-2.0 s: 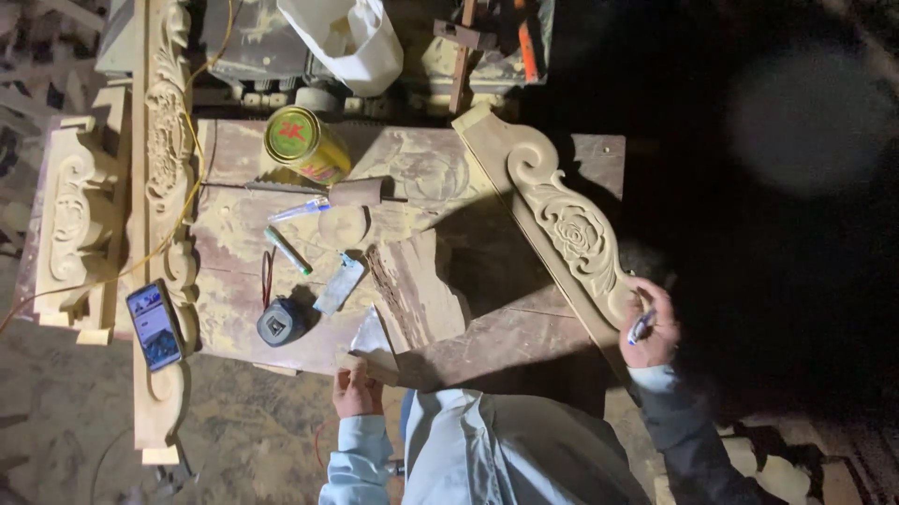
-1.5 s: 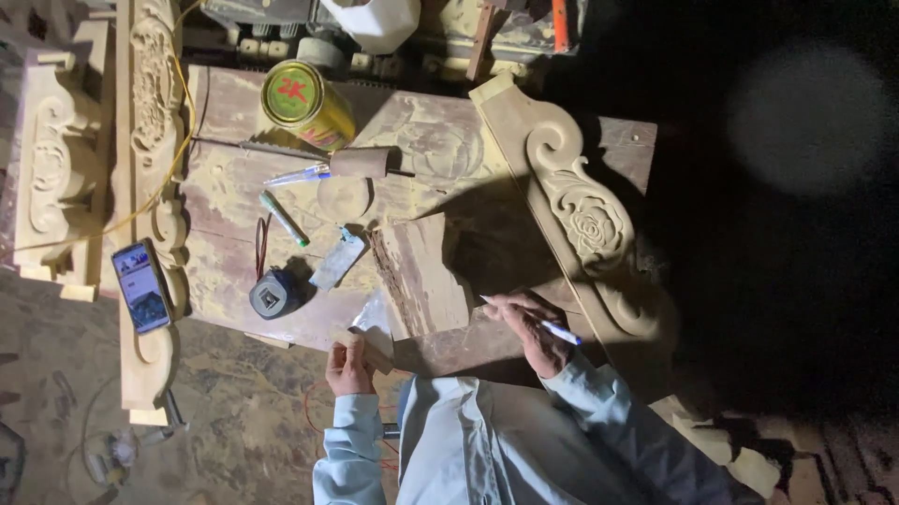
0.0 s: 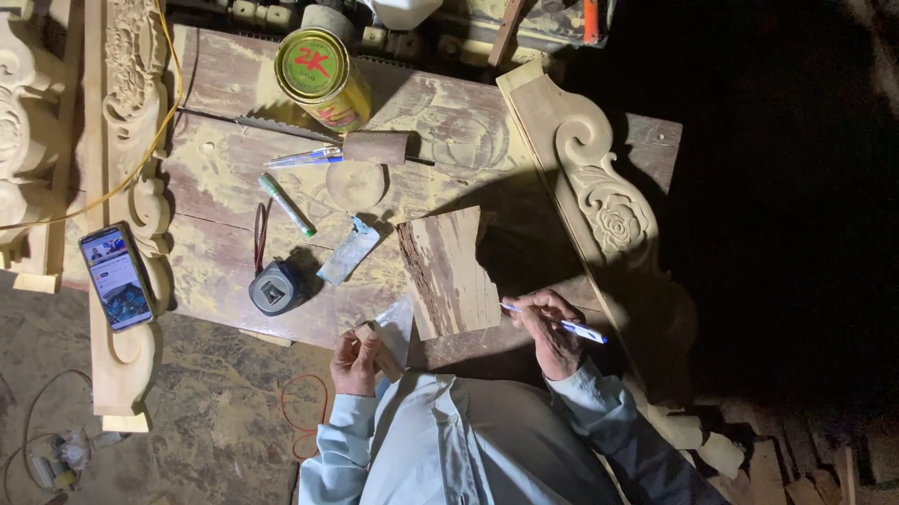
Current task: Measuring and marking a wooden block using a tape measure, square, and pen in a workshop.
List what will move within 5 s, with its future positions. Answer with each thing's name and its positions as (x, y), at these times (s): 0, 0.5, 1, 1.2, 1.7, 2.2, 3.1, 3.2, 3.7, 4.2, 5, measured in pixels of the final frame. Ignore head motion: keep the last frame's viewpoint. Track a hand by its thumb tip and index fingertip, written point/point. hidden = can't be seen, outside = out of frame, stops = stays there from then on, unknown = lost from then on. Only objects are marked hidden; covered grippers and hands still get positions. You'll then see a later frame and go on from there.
triangular metal square with wooden stock: (389, 337) (387, 338) (387, 337) (387, 338) (387, 339) (386, 340) (368, 319) (368, 317) (369, 318) (338, 342) (444, 310)
blue and white ballpoint pen: (565, 325) (560, 318) (559, 314) (559, 315) (553, 308) (557, 299) (689, 312) (690, 322) (696, 318) (561, 322) (542, 331)
left hand: (373, 331)/(367, 334) (373, 333)/(367, 334) (371, 333)/(366, 333) (372, 332)/(366, 332) (371, 332)/(366, 332) (369, 336)/(365, 334) (349, 318)/(337, 321) (348, 317)/(336, 320) (355, 335)/(343, 328) (336, 347)/(309, 332) (424, 314)/(406, 290)
right hand: (524, 308)/(516, 303) (524, 301)/(515, 294) (522, 298)/(514, 291) (521, 297)/(512, 290) (526, 287)/(511, 274) (536, 283)/(517, 280) (676, 291)/(690, 298) (675, 301)/(690, 302) (676, 292)/(693, 292) (528, 313)/(535, 309) (514, 328)/(522, 330)

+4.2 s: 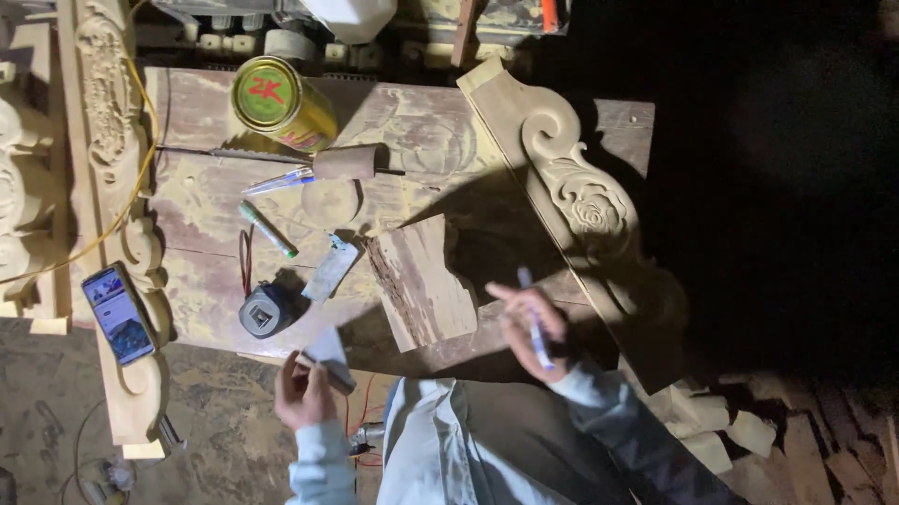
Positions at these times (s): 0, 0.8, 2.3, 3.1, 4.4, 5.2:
triangular metal square with wooden stock: (327, 359) (416, 325) (370, 309) stops
blue and white ballpoint pen: (535, 323) (517, 334) (497, 380) (531, 314) stops
dark tape measure with wrist strap: (267, 311) (267, 311) (373, 401) (332, 361) (335, 353) (335, 352)
left hand: (326, 364)/(298, 352) (396, 328)/(374, 306) (391, 369)/(375, 298) (355, 366)/(349, 327) (355, 363)/(354, 319) (356, 363)/(354, 318)
right hand: (503, 317)/(507, 312) (489, 333)/(497, 334) (474, 372)/(488, 362) (491, 301)/(513, 300) (487, 297)/(509, 300) (486, 291)/(502, 296)

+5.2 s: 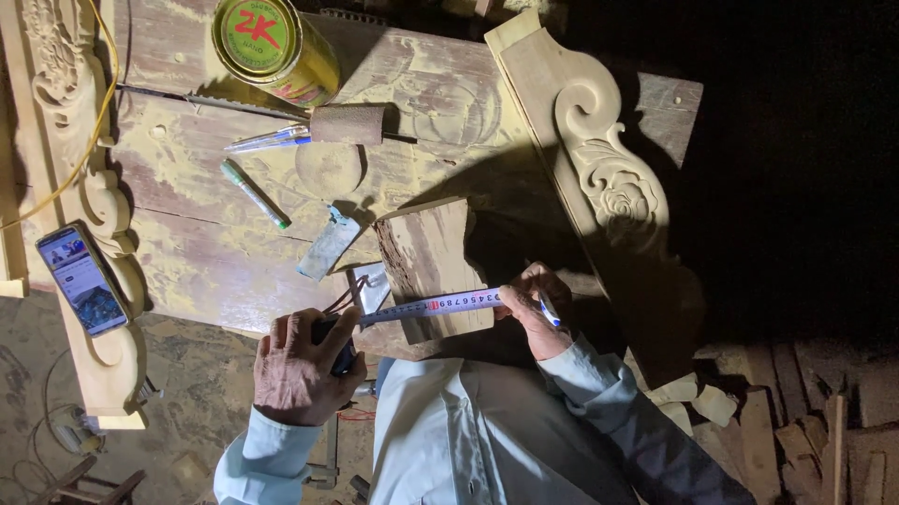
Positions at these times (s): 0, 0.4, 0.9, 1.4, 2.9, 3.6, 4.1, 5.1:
blue and white ballpoint pen: (548, 310) (548, 310) (548, 310) (548, 310) (547, 310) (547, 310) (547, 310) (708, 302)
dark tape measure with wrist strap: (334, 344) (334, 344) (334, 344) (334, 344) (334, 344) (334, 344) (334, 344) (261, 279)
left hand: (356, 354)/(357, 309) (355, 354)/(356, 309) (353, 353)/(356, 308) (354, 353)/(356, 308) (355, 354)/(357, 308) (354, 351)/(356, 308) (355, 353)/(356, 308) (291, 280)/(232, 254)
right hand: (503, 287)/(519, 293) (501, 289)/(520, 292) (501, 288)/(520, 295) (500, 290)/(523, 297) (501, 289)/(525, 297) (501, 288)/(523, 295) (502, 288)/(523, 294) (673, 286)/(694, 294)

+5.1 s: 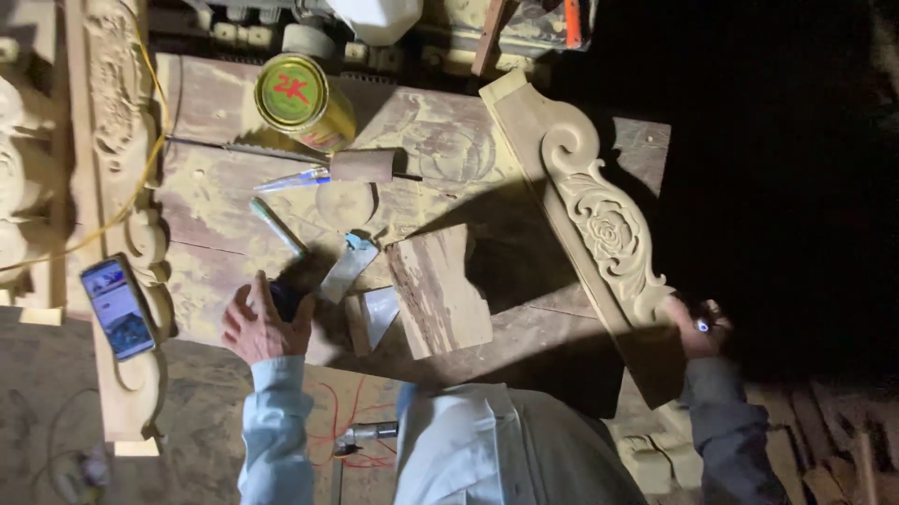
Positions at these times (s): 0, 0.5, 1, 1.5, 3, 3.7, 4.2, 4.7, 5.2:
carved wooden panel with rose motif: (596, 236) (630, 242) (644, 250) (758, 288) (420, 351) (434, 351) (409, 375) (415, 377) (411, 386)
rough wooden block: (438, 290) (488, 284) (566, 308) stops
blue and white ballpoint pen: (702, 324) (703, 322) (728, 332) (789, 365) (571, 295) (576, 295) (580, 310) (570, 299) (582, 312)
left hand: (312, 301)/(262, 275) (474, 317)/(479, 261) (623, 336)/(583, 296) (701, 326)/(682, 306) (520, 483)/(482, 463) (504, 449)/(471, 428) (492, 463)/(432, 446) (483, 442)/(434, 433) (473, 442)/(427, 421)
right hand: (668, 309)/(688, 317) (656, 298)/(688, 287) (696, 318)/(719, 312) (786, 324)/(781, 325) (522, 323)/(562, 309) (529, 327)/(563, 314) (534, 344)/(575, 329) (537, 329)/(569, 312) (543, 346)/(575, 328)

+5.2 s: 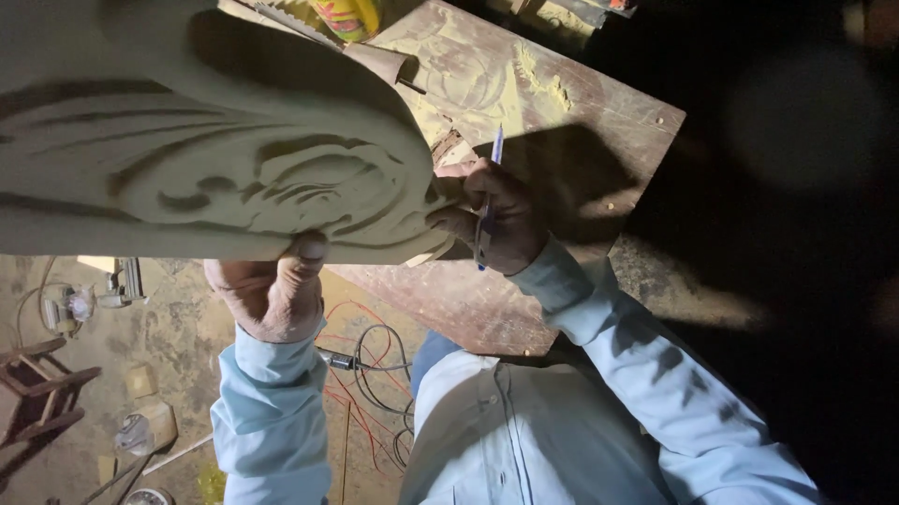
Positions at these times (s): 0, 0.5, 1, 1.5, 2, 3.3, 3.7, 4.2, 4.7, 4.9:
rough wooden block: (449, 154) (449, 154) (449, 154) (449, 154) (449, 154) (463, 175) stops
blue and white ballpoint pen: (489, 199) (490, 197) (491, 200) (493, 201) (495, 203) (483, 231) stops
left hand: (318, 237)/(279, 197) (323, 238)/(277, 198) (323, 234)/(287, 195) (330, 230)/(292, 193) (328, 238)/(289, 198) (326, 233)/(283, 190) (319, 232)/(284, 194) (323, 239)/(286, 198) (324, 241)/(296, 204) (326, 239)/(299, 203)
right hand: (440, 218)/(480, 217) (438, 215)/(482, 212) (437, 220)/(479, 219) (453, 221)/(491, 219) (445, 222)/(486, 218) (464, 234)/(458, 225) (455, 226)/(482, 235) (451, 233)/(476, 241) (461, 230)/(481, 231) (452, 235)/(471, 240)

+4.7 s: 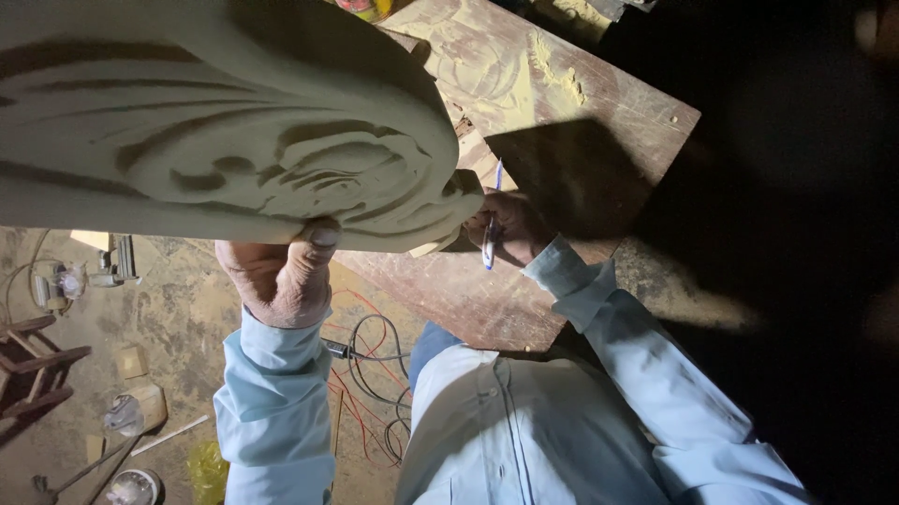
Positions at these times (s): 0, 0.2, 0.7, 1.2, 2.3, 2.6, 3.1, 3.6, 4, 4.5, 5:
carved wooden panel with rose motif: (317, 180) (321, 179) (374, 106) (381, 138) (328, 164) (322, 161) (347, 158) (346, 147) (436, 159) (494, 127) (468, 149)
rough wooden block: (478, 166) (480, 167) (460, 235) (460, 238) (463, 230) (461, 229) (463, 234) (447, 248) hidden hidden hidden
blue and white ballpoint pen: (492, 222) (490, 226) (493, 245) (493, 245) (490, 234) (489, 233) (496, 239) (471, 260) (621, 174) (560, 231) (539, 243)
left hand: (334, 226)/(307, 186) (337, 224)/(310, 185) (347, 184)/(302, 124) (356, 199)/(324, 154) (330, 218)/(279, 166) (327, 219)/(268, 162) (342, 220)/(322, 189) (324, 259)/(302, 225) (370, 292)/(344, 259) (363, 283)/(333, 244) (337, 292)/(309, 247)
right hand: (467, 222)/(488, 224) (459, 226)/(478, 232) (458, 235)/(457, 219) (474, 201)/(460, 184) (461, 226)/(471, 222) (457, 223)/(466, 222) (476, 206)/(486, 208) (447, 204)/(452, 196) (522, 139)/(520, 150) (528, 185)/(520, 185) (515, 165)/(503, 146)

